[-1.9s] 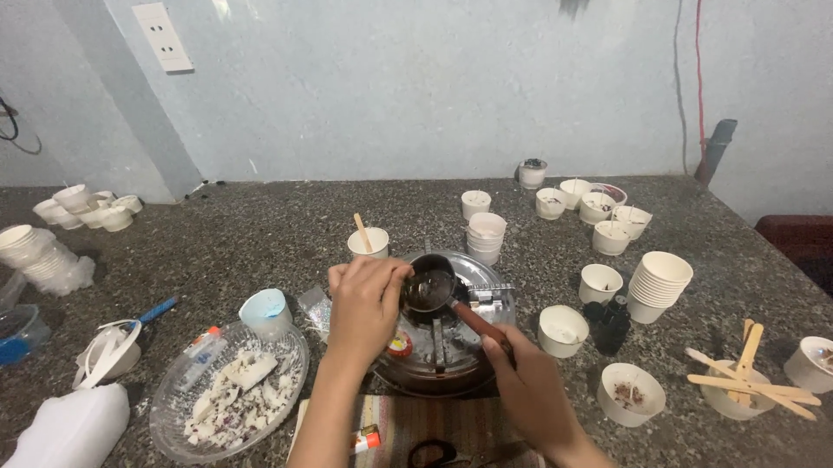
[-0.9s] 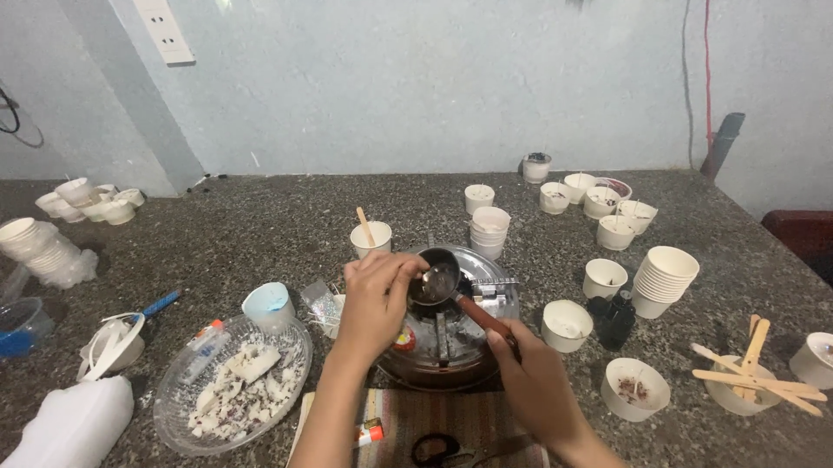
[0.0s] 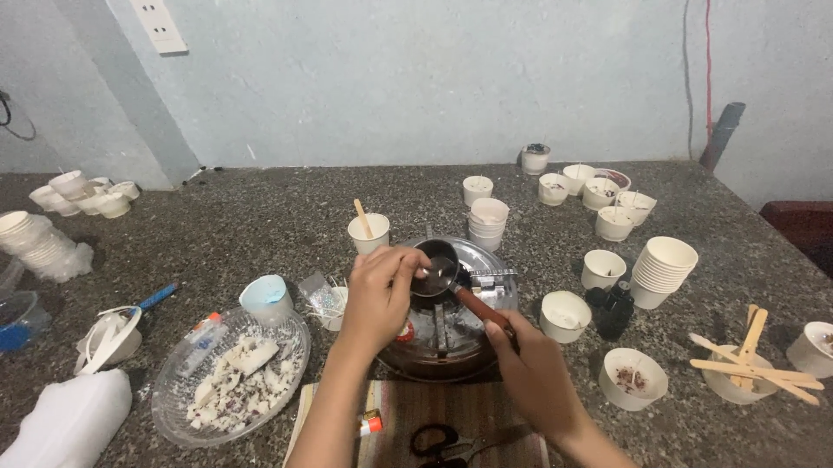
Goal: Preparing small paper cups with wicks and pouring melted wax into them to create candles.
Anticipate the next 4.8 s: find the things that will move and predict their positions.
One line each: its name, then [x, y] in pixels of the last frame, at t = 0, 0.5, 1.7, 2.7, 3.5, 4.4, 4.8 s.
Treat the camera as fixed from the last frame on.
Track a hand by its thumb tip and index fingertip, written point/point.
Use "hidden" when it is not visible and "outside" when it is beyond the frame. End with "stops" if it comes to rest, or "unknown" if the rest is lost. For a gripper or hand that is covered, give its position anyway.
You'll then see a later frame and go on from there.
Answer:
left hand: [413, 257]/[427, 265] [411, 256]/[427, 269] [410, 257]/[427, 266] [396, 247]/[412, 266] [410, 256]/[419, 257] stops

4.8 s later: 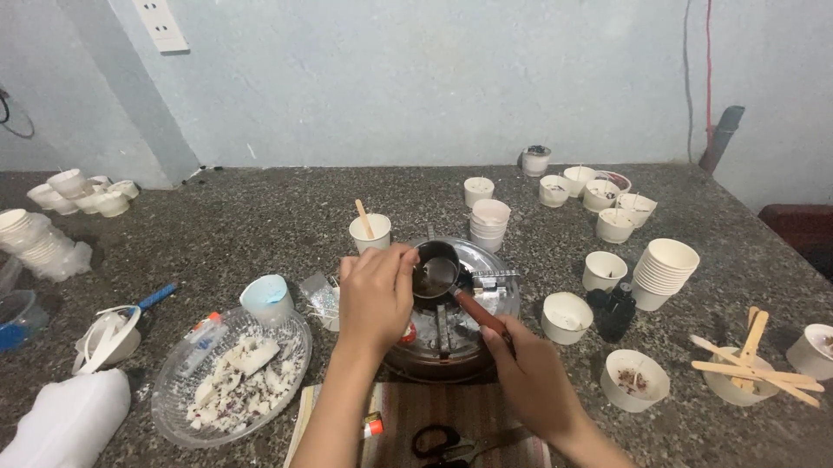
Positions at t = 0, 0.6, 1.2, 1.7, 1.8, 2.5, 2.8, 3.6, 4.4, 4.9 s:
small metal pot with wooden handle: [441, 277] [441, 278] [441, 277] [441, 277] [442, 275] [442, 277] [447, 266] [683, 293] [712, 349] [698, 359]
small metal spoon: [418, 269] [415, 268] [416, 271] [422, 273] [425, 270] [432, 277] [409, 261] [383, 212] [390, 222] [387, 225]
left hand: [410, 256]/[419, 260] [407, 255]/[416, 258] [409, 257]/[418, 252] [416, 259]/[426, 258] [416, 259]/[427, 264] [421, 261]/[432, 274] [389, 258]/[404, 254] [311, 233]/[338, 223] [310, 236]/[337, 228] [307, 236]/[334, 230]
right hand: [487, 334]/[477, 328] [486, 334]/[477, 326] [487, 335]/[476, 330] [489, 335]/[477, 332] [490, 334]/[478, 328] [492, 332]/[479, 326] [500, 324]/[486, 319] [784, 392]/[753, 382] [811, 452]/[808, 439] [786, 461]/[798, 431]

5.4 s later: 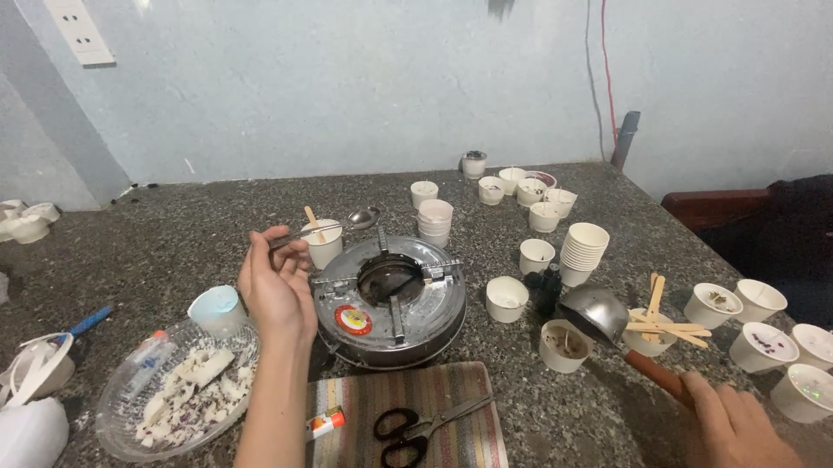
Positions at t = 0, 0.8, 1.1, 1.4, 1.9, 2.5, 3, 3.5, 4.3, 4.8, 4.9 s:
small metal spoon: [333, 226] [506, 291] [574, 321] [575, 323] [563, 326] [568, 330] stops
left hand: [254, 238]/[283, 230] [459, 285]/[484, 284] [560, 311]/[571, 310] [568, 311]/[571, 321] [554, 309]/[558, 325] [555, 314]/[563, 319] [555, 316]/[563, 326] stops
right hand: [707, 418]/[689, 373] [685, 389]/[690, 361] [689, 386]/[691, 359] [685, 385]/[683, 363] [679, 390]/[683, 364] stops

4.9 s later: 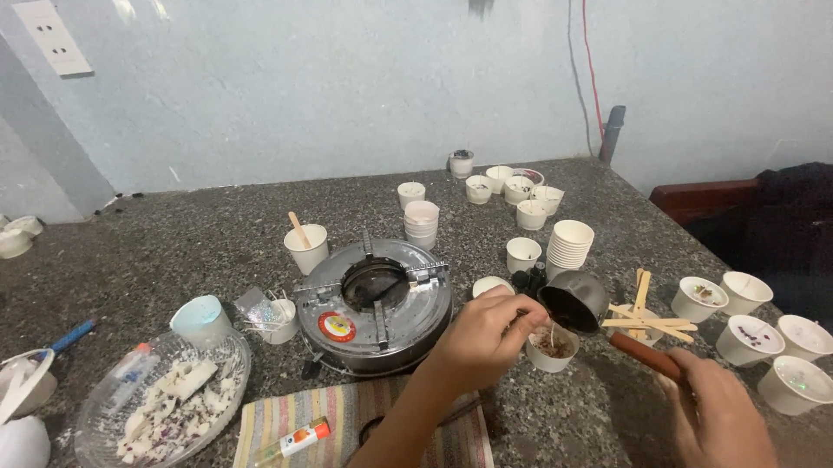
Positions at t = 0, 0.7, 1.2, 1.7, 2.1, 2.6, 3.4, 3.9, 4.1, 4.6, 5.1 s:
small metal pot with wooden handle: [586, 309] [591, 306] [597, 303] [592, 306] [593, 303] [593, 306] [607, 300] [602, 302] stops
small metal spoon: [549, 328] [552, 332] [527, 309] [554, 317] [559, 323] [555, 329] [538, 315] [547, 327] [552, 327] [555, 334] [554, 334]
left hand: [539, 315]/[542, 325] [545, 322]/[545, 333] [506, 288]/[520, 305] [531, 304]/[544, 307] [547, 320]/[555, 321] [546, 323]/[549, 330] [528, 304]/[536, 313] [541, 316]/[540, 325] [543, 318]/[543, 329] [551, 323]/[547, 336] [548, 323]/[546, 335]
right hand: [663, 384]/[667, 354] [666, 379]/[672, 352] [672, 375]/[675, 354] [667, 376]/[669, 357] [669, 376]/[672, 352] [668, 377]/[671, 351] [679, 371]/[684, 350] [674, 376]/[677, 353] stops

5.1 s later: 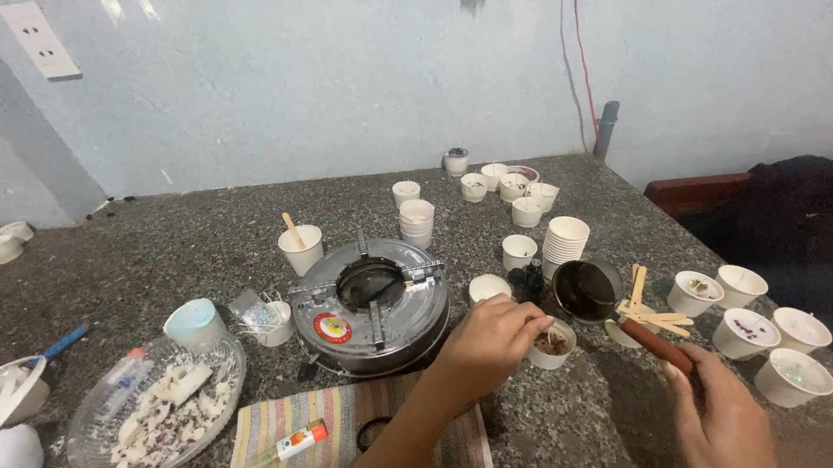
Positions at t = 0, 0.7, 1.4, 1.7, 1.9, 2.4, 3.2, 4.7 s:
small metal pot with wooden handle: [597, 299] [597, 297] [597, 298] [597, 298] [598, 298] [598, 298] [597, 297] [468, 211]
right hand: [672, 370]/[674, 349] [671, 369]/[676, 348] [672, 367]/[675, 348] [672, 367]/[674, 347] [671, 367]/[676, 349] [673, 370]/[678, 348] [672, 368]/[678, 348] [542, 252]/[527, 267]

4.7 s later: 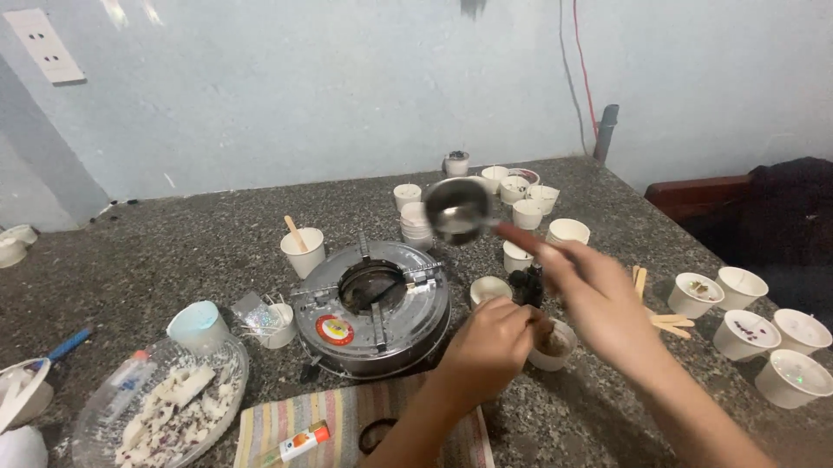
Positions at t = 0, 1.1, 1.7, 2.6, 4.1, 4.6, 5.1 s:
small metal pot with wooden handle: [469, 214] [390, 280] stops
left hand: [538, 325]/[534, 337] [537, 317]/[538, 317] [542, 322]/[541, 327] [539, 320]/[540, 324] [544, 319]/[539, 327] [549, 321]/[545, 330] [552, 323]/[543, 335]
right hand: [543, 256]/[528, 271] [551, 242]/[541, 226] [540, 373]/[564, 290] [541, 369]/[569, 296] [535, 370]/[566, 301] [541, 374]/[563, 302] [542, 378]/[560, 303]

